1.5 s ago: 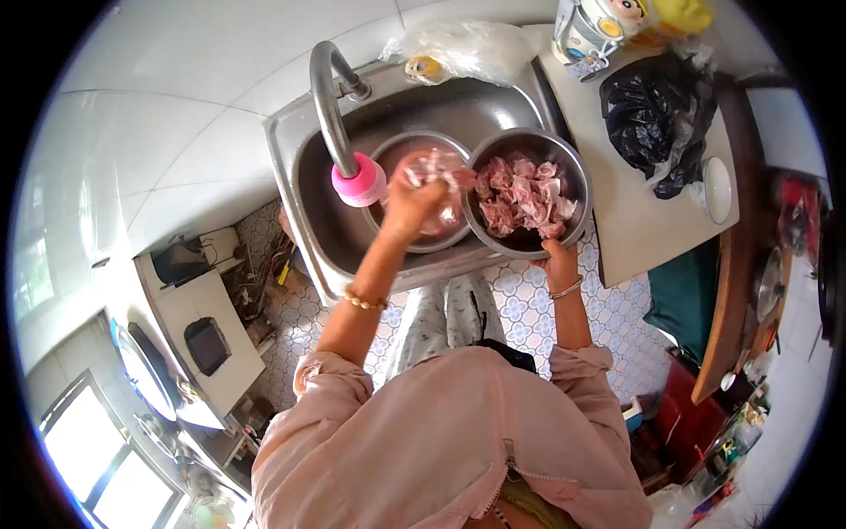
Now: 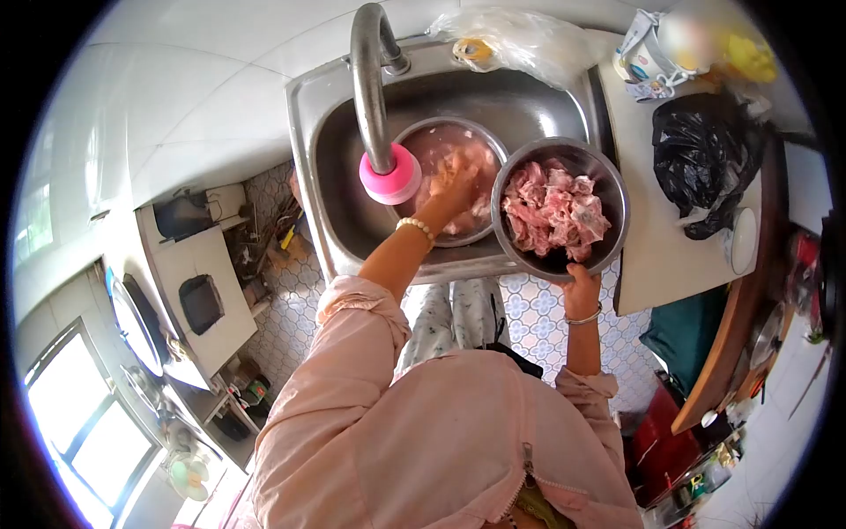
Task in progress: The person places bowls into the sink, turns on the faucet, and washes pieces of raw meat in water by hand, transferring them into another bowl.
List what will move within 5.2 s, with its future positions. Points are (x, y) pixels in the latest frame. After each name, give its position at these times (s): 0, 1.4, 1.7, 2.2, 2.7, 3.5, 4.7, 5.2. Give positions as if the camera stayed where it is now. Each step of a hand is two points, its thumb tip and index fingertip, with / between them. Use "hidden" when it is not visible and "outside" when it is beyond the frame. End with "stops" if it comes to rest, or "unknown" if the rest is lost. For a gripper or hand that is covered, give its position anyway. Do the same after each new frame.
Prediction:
steel bowl with meat: (560, 209) (560, 209) (559, 208) (564, 211) (555, 210) (521, 197) stops
raw meat pieces: (452, 175) (439, 168) (443, 172) (576, 206) (566, 213) (529, 190) (519, 197) (518, 197)
left hand: (474, 192)/(475, 165) (457, 183)/(455, 164) (461, 190)/(452, 159) (580, 231)/(584, 189) (578, 243)/(562, 164) (559, 247)/(525, 151) (553, 249)/(504, 150) (553, 253)/(503, 152)
right hand: (570, 265)/(575, 249) (572, 265)/(576, 246) (573, 265)/(576, 243) (573, 269)/(581, 245) (568, 266)/(573, 245) (555, 244)/(588, 200) (551, 260)/(583, 203) (551, 264)/(583, 205)

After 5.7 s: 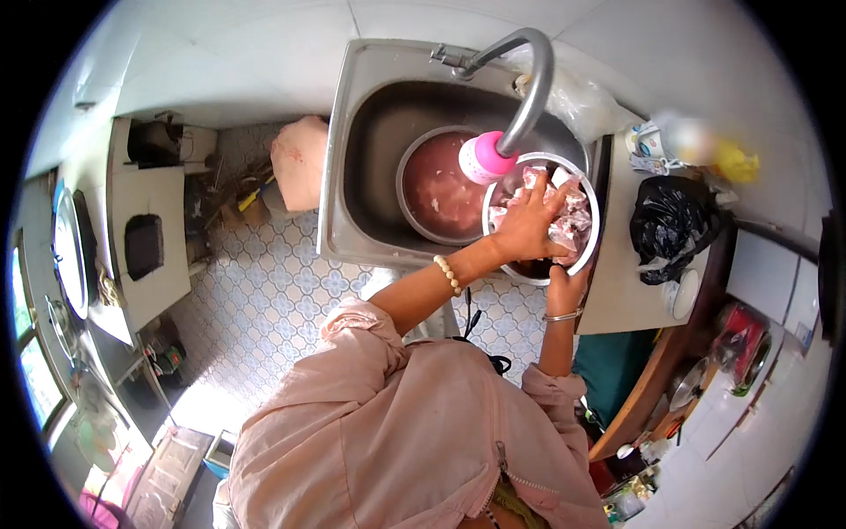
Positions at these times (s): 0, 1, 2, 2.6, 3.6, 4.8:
steel bowl with meat: (541, 218) (536, 264) stops
raw meat pieces: (549, 214) (535, 263) stops
left hand: (566, 258)/(569, 181) (491, 220)/(501, 173) (489, 207)/(490, 194) (456, 184)/(456, 167) (451, 202)/(457, 168) (477, 247)/(490, 230)
right hand: (556, 267)/(589, 236) (525, 316)/(534, 304) (519, 316)/(526, 314) (524, 314)/(535, 301) (516, 317)/(521, 311) (516, 317)/(523, 312)

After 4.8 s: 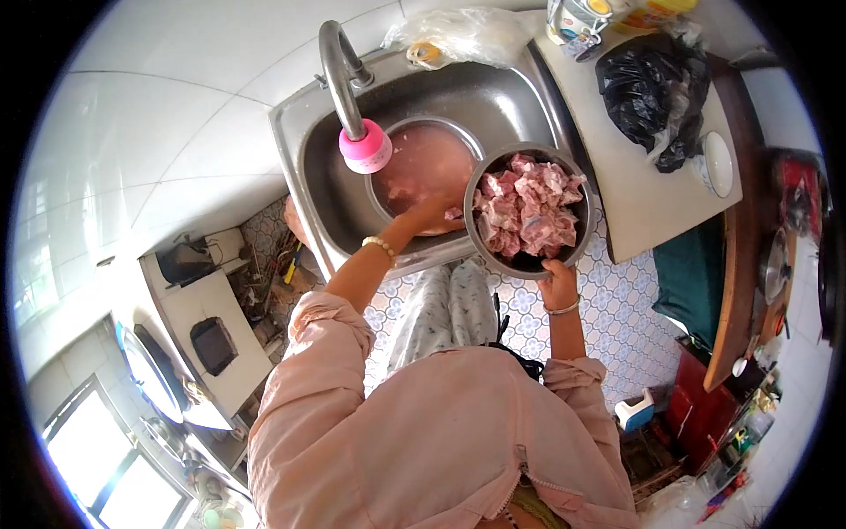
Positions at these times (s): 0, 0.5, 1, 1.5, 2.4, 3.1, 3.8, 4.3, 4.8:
steel bowl with meat: (529, 210) (529, 210) (529, 210) (530, 211) (529, 215) (531, 216) (532, 216) (468, 201) (401, 184)
raw meat pieces: (527, 206) (528, 206) (527, 207) (546, 210) (528, 208) (529, 211) (529, 207) (467, 194) (401, 186)
left hand: (466, 222)/(472, 200) (434, 231)/(441, 220) (421, 197)/(424, 192) (543, 227)/(553, 194) (465, 174)/(449, 154) (457, 177)/(451, 171) (550, 255)/(571, 228) (337, 133)/(330, 121) (323, 71)/(323, 79)
right hand: (535, 273)/(540, 265) (538, 274)/(542, 266) (537, 269)/(540, 261) (544, 265)/(551, 237) (538, 270)/(540, 266) (536, 274)/(541, 270) (542, 276)/(544, 265) (505, 247)/(504, 227) (440, 211)/(438, 193)

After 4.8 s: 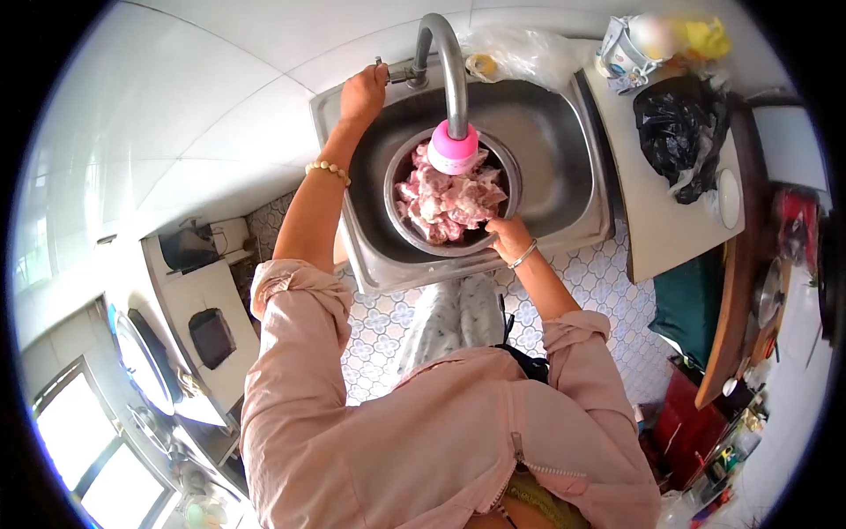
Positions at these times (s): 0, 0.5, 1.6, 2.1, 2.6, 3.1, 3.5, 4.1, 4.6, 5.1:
steel bowl with meat: (448, 192) (437, 189) (459, 196) (452, 200) (455, 189) (471, 189) (466, 190) (456, 190) (445, 204) (447, 200)
raw meat pieces: (448, 193) (436, 193) (468, 199) (462, 204) (468, 181) (483, 190) (476, 189) (470, 182) (461, 205) (471, 201)
left hand: (385, 66)/(380, 75) (395, 97)/(392, 93) (442, 191)/(438, 170) (476, 192)/(475, 152) (476, 214)/(481, 188) (465, 183)/(461, 174) (474, 195)/(467, 163) (473, 233)/(487, 186) (452, 215)/(442, 184) (466, 223)/(471, 191)
right hand: (486, 222)/(483, 204) (470, 221)/(468, 200) (489, 233)/(487, 207) (482, 233)/(480, 208) (484, 219)/(482, 196) (502, 229)/(502, 198) (496, 224)/(497, 196) (487, 221)/(486, 195) (481, 231)/(473, 210) (480, 226)/(474, 205)

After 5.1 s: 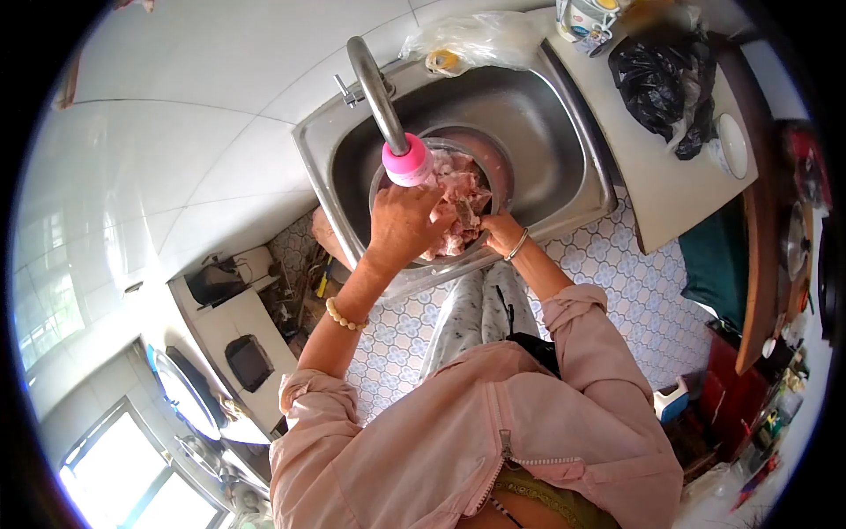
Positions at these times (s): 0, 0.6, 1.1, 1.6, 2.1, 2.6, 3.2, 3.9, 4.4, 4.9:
steel bowl with meat: (436, 201) (437, 193) (444, 184) (450, 180) (449, 181) (462, 190) (486, 191) (495, 186) stops
raw meat pieces: (448, 200) (438, 193) (450, 172) (453, 182) (452, 186) (466, 193) (491, 192) (495, 188) stops
left hand: (448, 223)/(447, 190) (475, 196)/(468, 176) (460, 214)/(468, 196) (346, 108)/(338, 98) (344, 94)/(345, 88) (471, 188)/(444, 144) (512, 211)/(479, 157) (518, 195)/(481, 149) (509, 201)/(462, 149) (513, 202)/(468, 138)
right hand: (472, 221)/(465, 201) (476, 218)/(468, 200) (482, 214)/(476, 188) (487, 212)/(482, 194) (484, 212)/(486, 209) (502, 220)/(495, 196) (525, 218)/(517, 186) (534, 210)/(526, 184) (540, 221)/(529, 193) (541, 211)/(532, 175)

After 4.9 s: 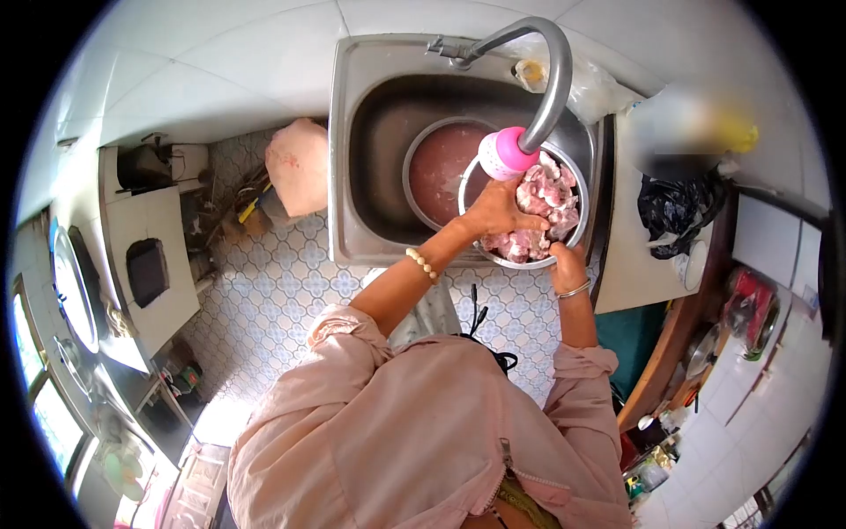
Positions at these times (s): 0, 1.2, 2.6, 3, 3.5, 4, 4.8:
steel bowl with meat: (524, 204) (527, 195) (527, 192) (528, 190) (526, 187) (524, 187) (449, 173)
raw meat pieces: (534, 208) (537, 206) (528, 200) (527, 200) (525, 197) (533, 197) (448, 178)
left hand: (547, 235)/(530, 158) (543, 217)/(536, 184) (542, 217)/(527, 158) (542, 211)/(525, 159) (539, 213)/(516, 151) (544, 210)/(524, 154) (440, 54)/(432, 40)
right hand: (550, 249)/(554, 215) (556, 233)/(581, 194) (555, 227)/(583, 176) (553, 225)/(581, 172) (551, 221)/(577, 169) (556, 219)/(572, 181) (488, 211)/(483, 187)

